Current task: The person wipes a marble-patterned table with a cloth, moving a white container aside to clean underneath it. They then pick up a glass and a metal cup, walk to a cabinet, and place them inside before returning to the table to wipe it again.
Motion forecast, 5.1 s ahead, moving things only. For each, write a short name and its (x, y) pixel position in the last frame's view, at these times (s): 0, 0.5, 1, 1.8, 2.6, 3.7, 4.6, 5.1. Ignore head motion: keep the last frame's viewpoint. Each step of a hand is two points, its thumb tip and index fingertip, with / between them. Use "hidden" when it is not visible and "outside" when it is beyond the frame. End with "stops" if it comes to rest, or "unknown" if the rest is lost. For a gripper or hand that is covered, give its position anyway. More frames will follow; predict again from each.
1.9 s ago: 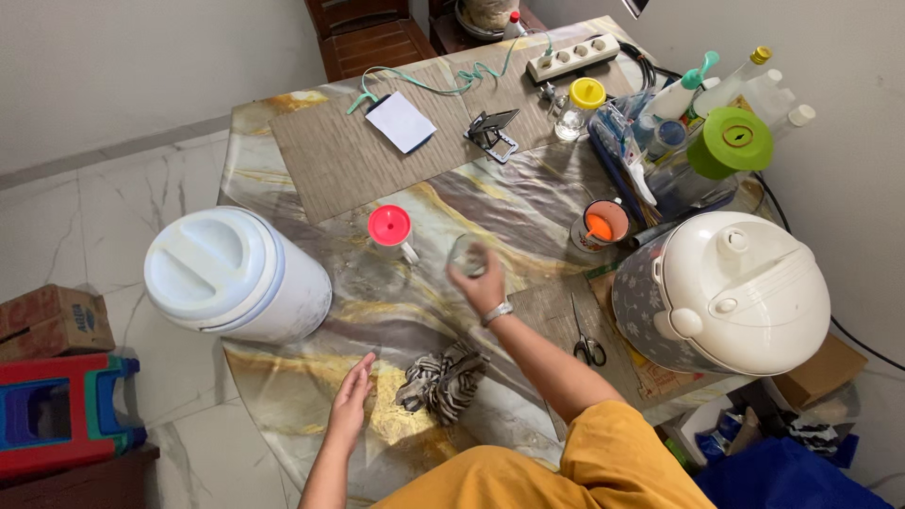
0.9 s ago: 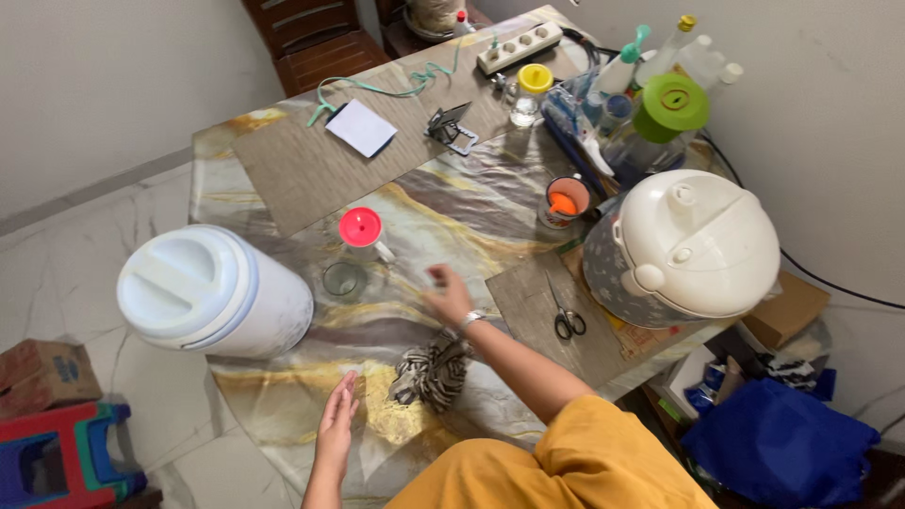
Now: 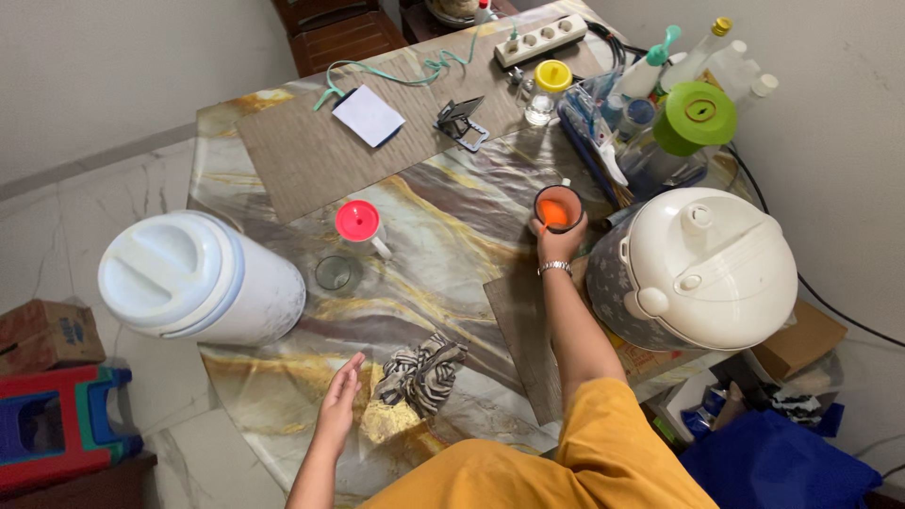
enamel mug with orange scoop: (557, 211) (387, 312) (322, 351) (323, 334) stops
zebra-striped cloth: (421, 373) (421, 373) (421, 373) (434, 349) (536, 146) (518, 224) (564, 208) (542, 179)
left hand: (351, 374)/(360, 357) (323, 395)/(334, 375) (268, 451)/(282, 427) (363, 397)/(379, 388) (428, 305)/(427, 281) (427, 302)/(428, 283) (429, 312)/(429, 292) (433, 309)/(433, 290)
right hand: (532, 219)/(578, 207) (386, 329)/(415, 285) (318, 367)/(347, 320) (440, 355)/(439, 328) (540, 153)/(542, 138) (527, 225)/(530, 212) (554, 229)/(564, 220) (545, 194)/(554, 180)

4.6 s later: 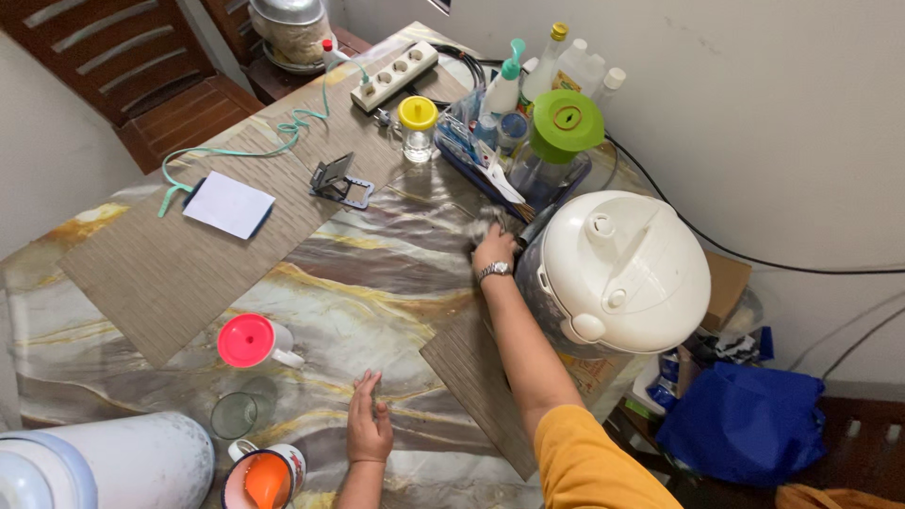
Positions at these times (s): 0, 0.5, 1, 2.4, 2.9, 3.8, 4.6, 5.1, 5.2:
zebra-striped cloth: (488, 229) (456, 211) (409, 297) (407, 397) (391, 377) (376, 250) (460, 218) (463, 189) (456, 196)
left hand: (383, 399)/(377, 373) (386, 396)/(380, 370) (389, 396)/(383, 371) outside/(353, 508) (387, 478)/(369, 438) (372, 471)/(358, 431) (361, 467)/(344, 431) stops
right hand: (485, 250)/(492, 237) (464, 221)/(468, 204) (443, 282)/(425, 279) (437, 369)/(417, 361) (422, 384)/(411, 375) (390, 270)/(382, 259) (454, 245)/(460, 233) (462, 205)/(464, 194) (447, 208)/(446, 197)

